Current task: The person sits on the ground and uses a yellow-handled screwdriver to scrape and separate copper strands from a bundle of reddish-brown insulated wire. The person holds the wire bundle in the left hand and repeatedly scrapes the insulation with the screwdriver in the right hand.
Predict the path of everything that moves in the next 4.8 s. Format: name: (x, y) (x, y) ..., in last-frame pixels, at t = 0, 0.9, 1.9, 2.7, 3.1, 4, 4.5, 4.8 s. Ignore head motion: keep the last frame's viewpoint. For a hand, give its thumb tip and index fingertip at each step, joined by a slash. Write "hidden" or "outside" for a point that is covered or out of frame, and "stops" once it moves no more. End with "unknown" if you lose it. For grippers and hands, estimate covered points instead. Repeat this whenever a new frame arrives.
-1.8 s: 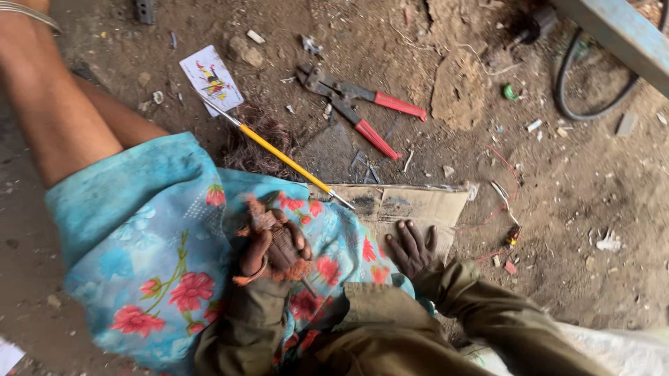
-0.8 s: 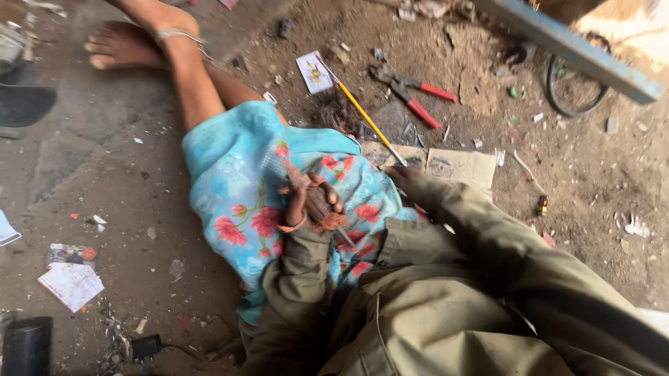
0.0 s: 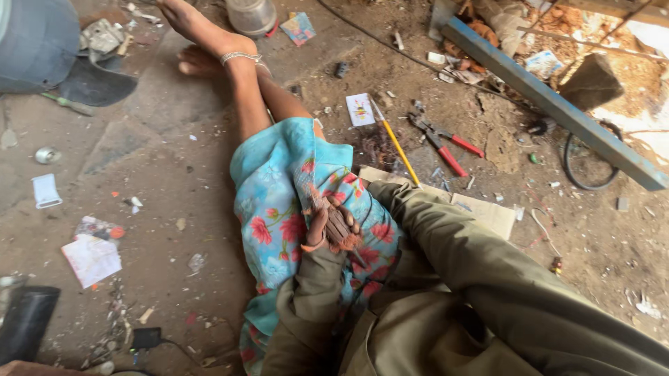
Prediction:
yellow-handled screwdriver: (396, 144) (402, 142) (457, 103) (261, 100) (252, 49) (425, 216) (428, 227) (420, 226)
reddish-brown copper wire bundle on a rotor: (336, 225) (363, 177) (343, 159) (290, 163) (290, 216) (354, 197) (358, 197) (360, 200)
left hand: (320, 214)/(332, 205) (343, 158)/(360, 155) (321, 142)/(338, 139) (260, 155)/(275, 153) (270, 196)/(284, 197) (331, 174)/(348, 175) (335, 176)/(341, 175) (337, 178)/(344, 179)
right hand: (324, 175)/(327, 175) (410, 176)/(413, 165) (444, 153)/(443, 155) (307, 146)/(310, 130) (290, 70)/(290, 64) (452, 230)/(451, 225) (454, 242)/(452, 235) (445, 239)/(441, 236)

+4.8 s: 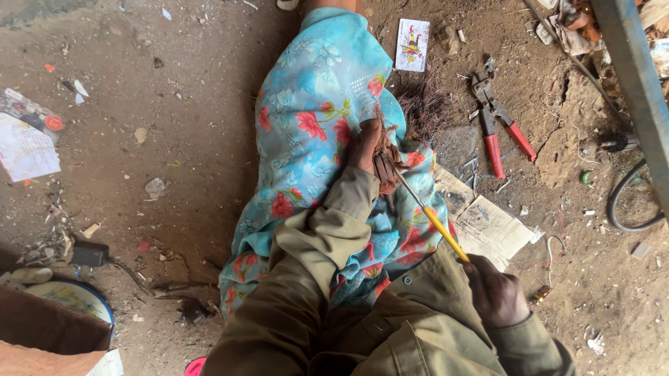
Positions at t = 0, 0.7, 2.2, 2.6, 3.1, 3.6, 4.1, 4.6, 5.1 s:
yellow-handled screwdriver: (460, 253) (442, 257) (412, 238) (377, 215) (324, 178) (400, 125) (402, 168) (405, 189) (412, 180)
reddish-brown copper wire bundle on a rotor: (385, 165) (382, 163) (373, 144) hidden hidden hidden (376, 178) (384, 181) (382, 184)
left hand: (372, 127)/(377, 130) (358, 129)/(376, 125) (351, 123)/(364, 109) (340, 24)/(346, 2) outside (381, 39)/(375, 29) (377, 150)/(386, 164) (386, 146)/(392, 152) (381, 145)/(392, 146)
right hand: (467, 265)/(463, 258) (457, 272)/(443, 282) (423, 248)/(412, 257) (452, 191)/(443, 195) (436, 112)/(442, 112) (411, 119)/(426, 113) (391, 188)/(390, 193) (393, 198)/(391, 206) (400, 186)/(394, 184)

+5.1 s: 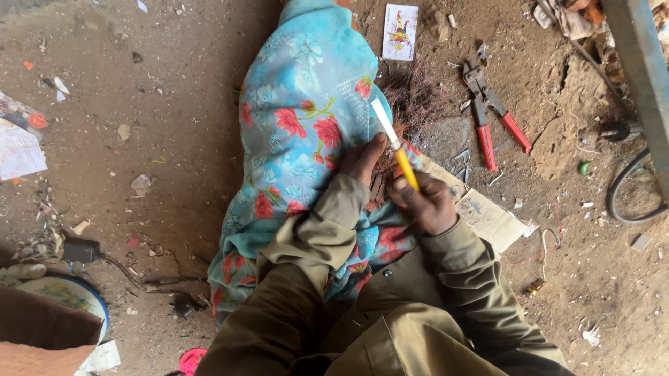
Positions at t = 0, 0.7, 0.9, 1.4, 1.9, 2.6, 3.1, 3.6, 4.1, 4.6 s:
yellow-handled screwdriver: (410, 175) (414, 170) (414, 185) (392, 181) (393, 170) (370, 201) (362, 205) (366, 196) (384, 166) (373, 186)
left hand: (380, 143)/(390, 144) (386, 142)/(389, 141) (387, 145)/(389, 149) (376, 140)/(375, 142) (379, 134)/(382, 145) (377, 139)/(393, 137) (377, 138)/(380, 157) (377, 135)/(382, 155) (378, 129)/(381, 143) (373, 129)/(384, 148)
right hand: (399, 181)/(393, 180) (399, 176)/(400, 176) (395, 189)/(399, 187) (390, 196)/(383, 187) (385, 181)/(382, 182) (365, 205)/(368, 200) (361, 208)/(371, 207) (365, 205)/(365, 190) (379, 175)/(369, 172) (370, 194)/(375, 188)

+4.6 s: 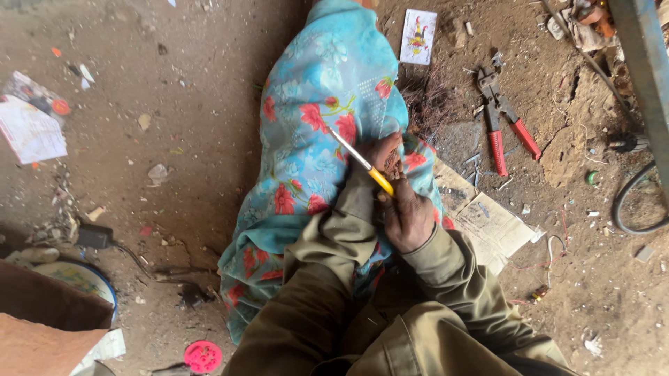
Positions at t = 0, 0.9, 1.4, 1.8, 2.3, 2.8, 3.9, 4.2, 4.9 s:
yellow-handled screwdriver: (386, 186) (420, 141) (420, 135) (437, 137) (406, 185) (409, 180) (469, 249) (471, 250) (527, 232)
reddish-brown copper wire bundle on a rotor: (391, 170) (387, 184) (389, 185) (381, 171) (380, 175) (383, 174) (385, 176) stops
left hand: (384, 130)/(394, 148) (382, 135)/(395, 145) (393, 145)/(399, 150) (365, 125)/(386, 140) (367, 122)/(385, 139) (369, 129)/(385, 145) (374, 139)/(383, 144) (377, 142)/(384, 149) (378, 150)/(381, 154)
right hand: (382, 194)/(387, 188) (395, 151)/(403, 147) (407, 145)/(409, 147) (426, 153)/(425, 144) (394, 198)/(405, 187) (398, 189)/(407, 193) (456, 248)/(457, 231) (457, 246)/(458, 230) (477, 219)/(467, 211)

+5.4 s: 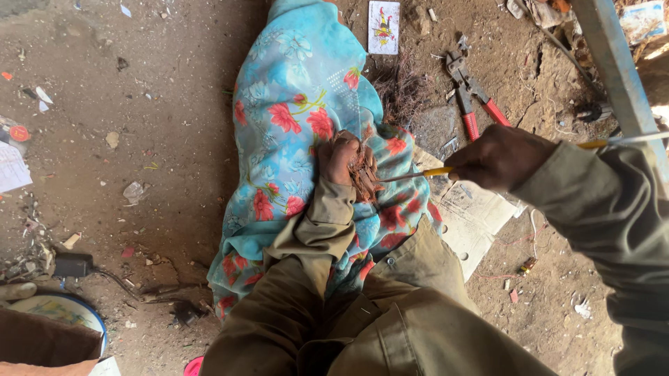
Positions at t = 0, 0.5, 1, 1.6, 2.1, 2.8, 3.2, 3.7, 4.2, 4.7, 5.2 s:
yellow-handled screwdriver: (517, 159) (528, 213) (472, 260) (397, 230) (470, 243) (400, 193) (404, 207) (414, 195) (392, 194) (402, 182) (392, 193)
reddish-brown copper wire bundle on a rotor: (363, 174) (360, 172) (350, 166) (338, 153) (337, 166) (361, 170) (364, 177) (365, 181) (372, 179) stops
left hand: (350, 144)/(356, 146) (342, 139)/(348, 142) (308, 138)/(327, 128) (292, 130)/(316, 129) (296, 120)/(318, 133) (341, 130)/(349, 142) (354, 136)/(360, 148) (358, 144)/(352, 136) (367, 132)/(370, 140) (367, 133)/(369, 138) (366, 135)/(370, 148)
right hand: (457, 176)/(447, 173) (461, 204)/(463, 205) (417, 230)/(423, 200) (390, 232)/(398, 197) (435, 227)/(439, 222) (387, 196)/(395, 190) (390, 208)/(394, 202) (395, 198)/(392, 195) (381, 204)/(382, 187) (389, 196)/(383, 187) (390, 204)/(383, 196)

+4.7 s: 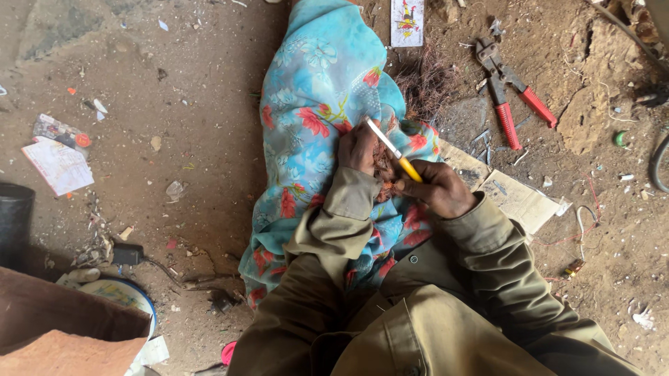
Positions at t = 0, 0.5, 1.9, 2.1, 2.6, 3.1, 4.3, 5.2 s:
yellow-handled screwdriver: (411, 170) (398, 181) (420, 140) (420, 133) (449, 171) (402, 234) (420, 181) (440, 154)
reddish-brown copper wire bundle on a rotor: (383, 169) (382, 165) (392, 180) (393, 177) (398, 175) (383, 176) (382, 170) (387, 175)
left hand: (373, 122)/(377, 128) (373, 124)/(380, 138) (393, 156)/(396, 132) (389, 156)/(391, 126) (380, 154)/(370, 135) (368, 140)/(385, 153) (363, 131)/(380, 142) (380, 147)/(379, 134)
right hand: (398, 185)/(392, 176) (397, 193)/(390, 186) (401, 139)/(412, 140) (401, 135)/(408, 138) (420, 174)/(418, 170) (386, 226)/(384, 208) (411, 182)/(409, 173) (402, 166)/(406, 149)

